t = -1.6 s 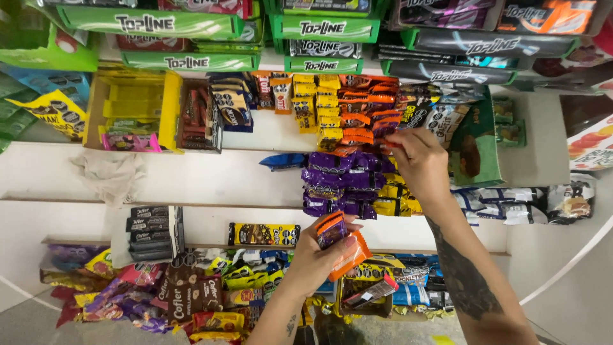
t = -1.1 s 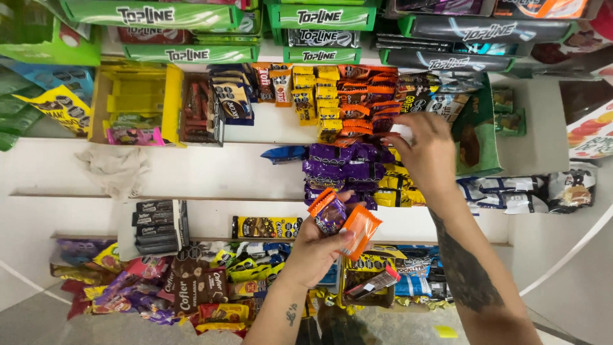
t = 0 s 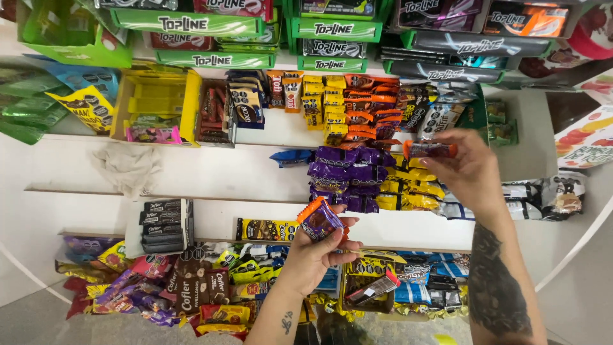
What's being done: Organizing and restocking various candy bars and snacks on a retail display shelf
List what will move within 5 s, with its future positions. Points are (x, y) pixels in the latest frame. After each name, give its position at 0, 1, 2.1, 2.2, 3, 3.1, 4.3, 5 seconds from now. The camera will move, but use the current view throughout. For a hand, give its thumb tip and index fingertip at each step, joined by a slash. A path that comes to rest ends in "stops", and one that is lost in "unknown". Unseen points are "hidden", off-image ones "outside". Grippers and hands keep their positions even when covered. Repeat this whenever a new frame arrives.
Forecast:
bunch of purple and orange candy packets: (321, 221) (320, 216) (359, 152) (371, 155) (364, 168) (360, 162) (386, 98) (382, 93)
orange and purple candy packet: (429, 149) (384, 142) (382, 139) (383, 140) (391, 142) (391, 142) hidden hidden
left hand: (342, 233)/(344, 210) (341, 229)/(344, 207) (343, 151)/(350, 144) (354, 144)/(360, 142) (368, 171)/(372, 162) (365, 168)/(361, 160) (381, 102)/(362, 93) (374, 102)/(368, 91)
right hand: (428, 160)/(436, 142) (386, 140)/(388, 146) (392, 143)/(390, 138) (389, 142)/(389, 138) (386, 181)/(389, 162) (379, 185)/(385, 163) (408, 105)/(410, 103) (392, 101)/(392, 90)

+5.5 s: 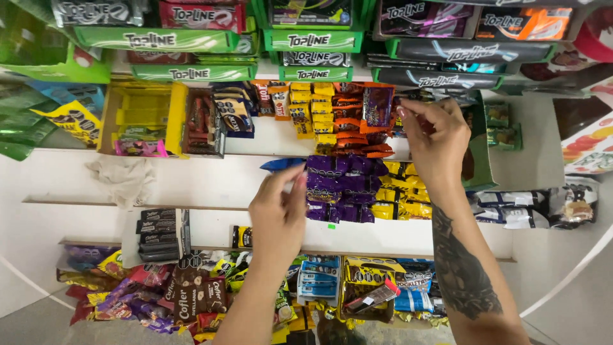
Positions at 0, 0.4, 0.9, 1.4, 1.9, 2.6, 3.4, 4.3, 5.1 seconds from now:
bunch of purple and orange candy packets: (377, 107) (374, 104) (404, 160) (346, 237) (324, 222) (317, 220) (322, 219) (318, 215) (330, 200)
orange and purple candy packet: hidden hidden hidden (366, 224) (383, 149) (379, 149) (379, 146) (380, 153) (376, 156)
left hand: (302, 181)/(305, 165) (284, 231)/(287, 220) (325, 227)/(329, 208) (361, 229)/(359, 224) (341, 220)/(340, 214) (331, 217)/(331, 209) (336, 218)/(335, 211) (332, 215)/(333, 207) (342, 217)/(337, 184)
right hand: (405, 111)/(404, 102) (366, 115)/(401, 106) (398, 178)/(397, 162) (361, 242)/(363, 205) (392, 154)/(388, 151) (383, 149)/(381, 149) (389, 157)/(387, 151) (405, 163)/(393, 155) (406, 154)/(394, 134)

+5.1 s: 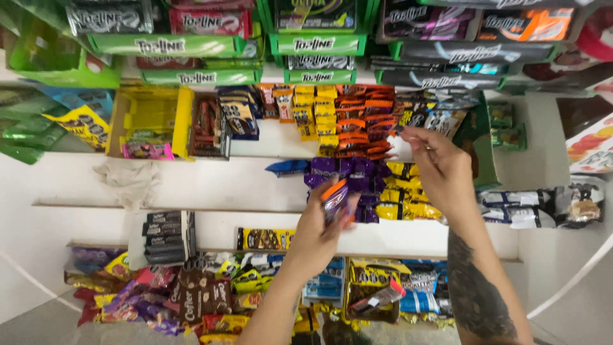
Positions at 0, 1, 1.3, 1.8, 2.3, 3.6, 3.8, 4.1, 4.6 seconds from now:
bunch of purple and orange candy packets: (334, 200) (393, 103) (392, 99) (370, 94) (355, 89) hidden hidden hidden hidden
left hand: (346, 218)/(341, 185) (358, 100)/(367, 95) (339, 97)/(349, 83) (343, 91)/(341, 98) (338, 98)/(340, 104) (355, 156)/(346, 150) (350, 147)/(345, 148) (350, 146)/(341, 142) (359, 147)/(360, 109)
right hand: (410, 155)/(398, 135) (409, 105)/(406, 104) (406, 102)/(401, 99) (379, 93)/(370, 91) (364, 96)/(356, 96) (359, 88)/(358, 90) (359, 86)/(364, 95) (367, 92)/(372, 92) (368, 158)/(374, 121)

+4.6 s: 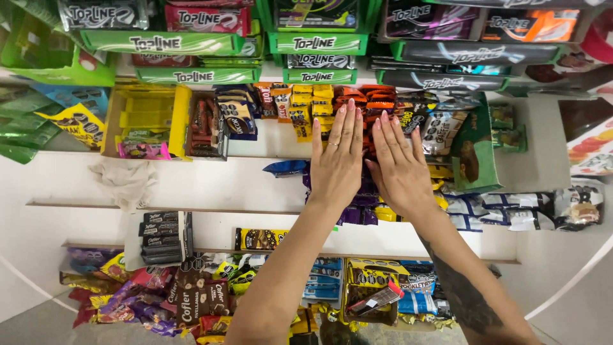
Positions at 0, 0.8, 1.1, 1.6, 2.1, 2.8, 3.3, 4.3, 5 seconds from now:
left hand: (359, 149)/(360, 110) (351, 95)/(359, 91) (357, 95)/(362, 101) (343, 91)/(349, 97) (339, 122)/(350, 93) (359, 176)/(359, 130) (352, 176)/(357, 125) outside outside
right hand: (368, 160)/(374, 122) (367, 130)/(372, 96) (369, 130)/(372, 96) (369, 131)/(371, 93) (365, 128)/(353, 94) (366, 165)/(369, 126) (368, 166)/(376, 123) outside outside

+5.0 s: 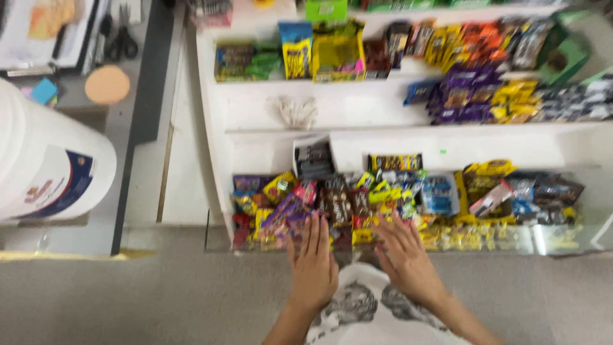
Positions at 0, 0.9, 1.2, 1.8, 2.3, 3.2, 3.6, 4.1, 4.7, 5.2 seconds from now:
crumpled white cloth: (298, 111) (298, 111) (298, 111) (298, 111) (298, 111) (298, 111) (298, 111) (298, 111) (294, 110) (233, 129)
left hand: (332, 255)/(324, 221) (318, 231)/(310, 201) (309, 221)/(308, 189) (297, 216)/(298, 186) (288, 215)/(288, 187) (268, 215)/(269, 186) (269, 206)/(268, 178) (283, 167)/(275, 139) (275, 148)/(271, 127) (245, 154)/(240, 138)
right hand: (377, 253)/(371, 227) (354, 223)/(346, 204) (345, 218)/(338, 199) (338, 219)/(334, 200) (358, 213)/(355, 193) (326, 213)/(322, 196) (315, 208)/(313, 193) (306, 163)/(299, 150) (287, 120)/(279, 104) (238, 133)/(231, 133)

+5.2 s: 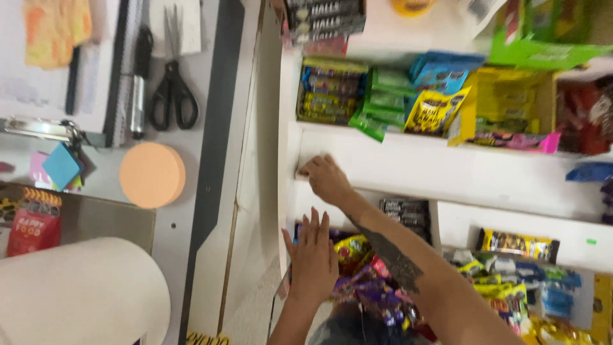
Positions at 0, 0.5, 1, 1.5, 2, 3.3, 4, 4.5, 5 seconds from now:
crumpled white cloth: (308, 168) (334, 202) (344, 208) (344, 208) (334, 205) (393, 200) stops
bunch of green snack packets: (383, 103) (383, 103) (395, 86) (379, 95) (316, 138) (405, 97) (396, 86) stops
left hand: (334, 240)/(328, 212) (327, 206)/(328, 188) (380, 90)/(393, 82) (369, 98)/(391, 93) (290, 156)/(303, 149) (400, 87)/(409, 61) (413, 143)/(406, 109) (423, 144)/(407, 105) (426, 152)/(403, 108)
right hand: (314, 173)/(305, 171) (338, 217)/(320, 207) (383, 184)/(372, 174) (381, 141)/(381, 130) (335, 208)/(331, 199) (426, 91)/(423, 65) (429, 63)/(422, 55) (436, 87)/(431, 71) (495, 102)/(490, 84)

